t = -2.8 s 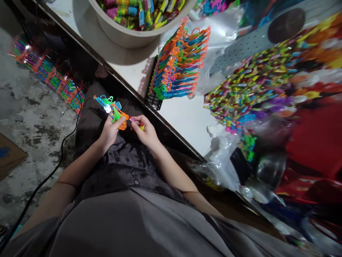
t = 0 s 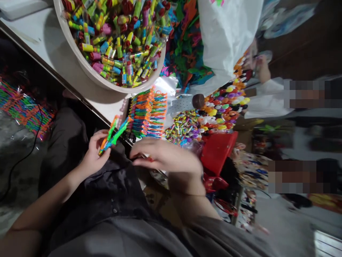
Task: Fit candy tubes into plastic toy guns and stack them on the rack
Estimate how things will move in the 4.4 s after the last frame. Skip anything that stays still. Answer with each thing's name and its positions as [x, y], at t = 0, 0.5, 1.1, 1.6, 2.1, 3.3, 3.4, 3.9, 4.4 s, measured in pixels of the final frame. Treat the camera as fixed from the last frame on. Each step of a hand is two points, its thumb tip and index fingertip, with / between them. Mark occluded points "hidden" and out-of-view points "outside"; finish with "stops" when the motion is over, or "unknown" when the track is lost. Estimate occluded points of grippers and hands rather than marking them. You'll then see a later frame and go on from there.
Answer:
orange toy gun with green trim: [110, 134] [95, 115] [89, 118] hidden hidden hidden hidden hidden hidden
blue toy gun with green trim: [119, 133] [87, 125] [84, 132] [92, 159] [89, 162] [89, 157] stops
blue toy gun with pink trim: hidden hidden [209, 44] [114, 154] [121, 155] [112, 161] stops
yellow-capped candy tube: hidden hidden hidden [132, 167] [139, 170] [127, 160] [127, 159] [126, 159] [125, 162]
left hand: [112, 151]/[105, 136] [100, 139]/[99, 135] [110, 138]/[111, 133] [118, 164]/[114, 157] [115, 168]/[111, 154] [113, 163]/[107, 154] [113, 163]/[107, 155] [113, 163]/[105, 155] [113, 164]/[106, 153]

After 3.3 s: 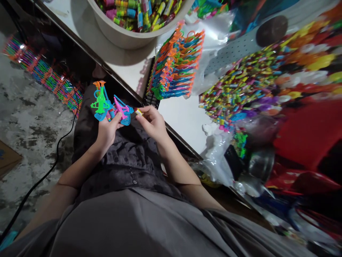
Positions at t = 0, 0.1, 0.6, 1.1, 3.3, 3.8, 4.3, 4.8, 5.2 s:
orange toy gun with green trim: hidden hidden hidden hidden [114, 96] [118, 103] [132, 98] [122, 101] [115, 107]
blue toy gun with green trim: [102, 104] [102, 104] [103, 106] [103, 106] [123, 115] [127, 115] [137, 110] [128, 108] [120, 112]
blue toy gun with pink trim: [122, 111] [123, 111] [122, 112] [122, 111] [142, 100] [142, 112] [141, 122] [136, 129] [130, 132]
green toy gun with blue trim: hidden hidden hidden hidden [162, 104] [154, 119] [156, 121] [147, 124] [138, 125]
yellow-capped candy tube: [138, 112] [139, 111] [137, 112] [136, 114] hidden hidden hidden [150, 140] [143, 142]
left hand: [123, 110]/[119, 107] [123, 110]/[119, 107] [123, 112]/[118, 109] [122, 112]/[118, 107] [142, 110]/[135, 100] [147, 128]/[140, 120] [151, 130]/[148, 118] [142, 125]/[137, 125] [135, 126]/[132, 128]
right hand: [137, 116]/[136, 112] [138, 115]/[135, 112] [138, 115]/[131, 111] [137, 118]/[130, 115] [158, 109]/[156, 93] [156, 124]/[151, 118] [168, 137]/[170, 141] unknown

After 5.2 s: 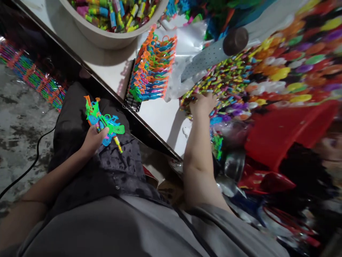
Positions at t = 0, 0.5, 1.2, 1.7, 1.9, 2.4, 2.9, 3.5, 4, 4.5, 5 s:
orange toy gun with green trim: [89, 109] [88, 104] [73, 105] [79, 109] [75, 107] [72, 107] [77, 111] [105, 101] [173, 102] [176, 97] [137, 126]
blue toy gun with green trim: [95, 114] [95, 109] [82, 109] [87, 110] [84, 109] [83, 108] [89, 113] [113, 108] [176, 110] [181, 105] [189, 110]
blue toy gun with pink trim: [105, 134] [104, 131] [101, 126] [102, 130] [101, 128] [100, 126] [101, 128] [116, 117] [160, 118] [167, 111] [173, 105]
green toy gun with blue trim: [114, 127] [114, 124] [106, 119] [106, 124] [106, 126] [107, 125] [107, 128] [129, 127] [169, 129] hidden hidden
yellow-capped candy tube: [118, 145] [117, 141] [116, 141] [115, 141] [115, 141] [114, 138] [115, 141] hidden hidden hidden hidden
blue-capped candy tube: hidden [151, 122] [117, 130] [108, 140] [122, 121] [120, 124] [117, 129] hidden hidden hidden hidden
left hand: [110, 128]/[107, 131] [108, 126]/[105, 129] [99, 121]/[98, 118] [101, 124]/[101, 119] [99, 123]/[97, 114] [99, 123]/[93, 112] [102, 125]/[94, 115] [128, 122]/[124, 111] [175, 119]/[172, 113] [173, 108]/[170, 108] [129, 134]/[128, 133]
right hand: [191, 102]/[192, 98] [153, 116]/[150, 114] [112, 127]/[113, 127] [105, 143]/[102, 138] [119, 125]/[118, 121] [116, 127]/[114, 121] [115, 133]/[112, 129] [127, 137]/[131, 127] [167, 133]/[167, 134] [176, 115]/[175, 114] [186, 116]/[181, 122]

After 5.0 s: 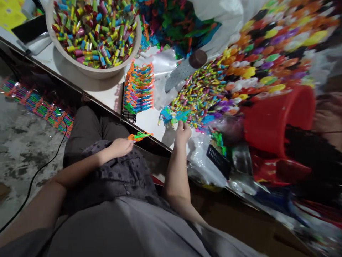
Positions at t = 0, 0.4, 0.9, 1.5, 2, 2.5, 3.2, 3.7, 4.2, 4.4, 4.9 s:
orange toy gun with green trim: [138, 136] [112, 133] [112, 134] [122, 110] [126, 114] [127, 109] [127, 111] [126, 110] hidden hidden hidden
blue toy gun with green trim: [182, 116] [166, 111] [153, 128] [147, 114] [144, 114] [141, 112] [140, 114] [138, 113] hidden hidden hidden
blue toy gun with pink trim: [167, 115] [167, 115] [167, 115] [167, 115] [167, 115] [167, 115] [167, 115] [167, 115] [164, 112] [159, 117] [160, 118]
green toy gun with blue trim: hidden hidden hidden hidden hidden hidden hidden hidden [166, 116] [165, 121] [170, 124]
left hand: [133, 144]/[131, 144] [103, 137]/[106, 137] [104, 132]/[105, 130] [121, 113]/[119, 113] [124, 114]/[121, 112] [124, 112]/[123, 109] [123, 112]/[121, 109] [123, 111]/[122, 109] [125, 124]/[126, 119] [136, 133]/[138, 132] [139, 137]/[142, 137]
right hand: [180, 121]/[178, 127] [154, 121]/[159, 121] [147, 122]/[153, 122] [139, 116]/[141, 114] [141, 118]/[141, 116] [138, 114]/[139, 113] [134, 115]/[134, 113] [134, 115]/[135, 114] [164, 121]/[170, 114] [167, 126]/[168, 119] [162, 130]/[160, 129]

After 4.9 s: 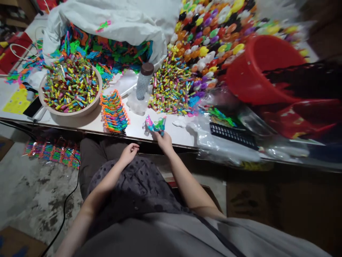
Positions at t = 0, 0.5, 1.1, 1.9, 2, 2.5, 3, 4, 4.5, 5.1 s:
blue toy gun with pink trim: [150, 124] [122, 143] [114, 133] [117, 132] [117, 131] [118, 131] [116, 132] hidden hidden hidden
green toy gun with blue trim: [159, 126] [139, 143] [141, 136] [131, 128] [132, 127] [128, 127] [127, 129] hidden hidden hidden
left hand: [137, 149]/[139, 147] [124, 151]/[119, 151] [113, 136]/[112, 136] [115, 136]/[113, 137] [114, 135]/[112, 137] [115, 134]/[113, 134] [114, 133]/[112, 134] [99, 136]/[97, 132] [89, 143]/[81, 139] [80, 138]/[77, 133]
right hand: [154, 134]/[153, 134] [130, 150]/[131, 154] [128, 135]/[132, 133] [127, 131]/[126, 130] [127, 130]/[126, 129] [126, 130]/[126, 128] [124, 131]/[126, 127] [134, 94]/[130, 90] [110, 84]/[104, 75] [96, 76]/[97, 76]

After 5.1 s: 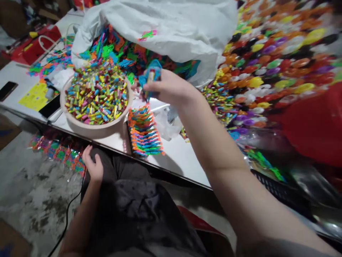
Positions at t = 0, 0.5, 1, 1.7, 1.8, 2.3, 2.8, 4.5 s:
all-blue toy gun: [151, 74] [116, 178] [114, 173] [103, 181] [105, 181] [109, 182] [108, 180] [84, 154]
yellow-capped candy tube: [151, 77] [123, 183] [120, 177] [121, 182] [121, 177] [120, 181] [127, 185] [98, 153]
left hand: [97, 154]/[93, 146] [117, 186]/[123, 173] [108, 179]/[113, 172] [105, 183]/[104, 173] [108, 180]/[104, 174] [111, 180]/[106, 175] [115, 179]/[108, 174] [90, 152]/[89, 150]
right hand: [138, 90]/[136, 89] [113, 194]/[120, 178] [119, 183]/[118, 175] [114, 187]/[119, 179] [118, 183]/[119, 176] [118, 187]/[115, 180] [189, 133]/[188, 129] [200, 72]/[213, 64]

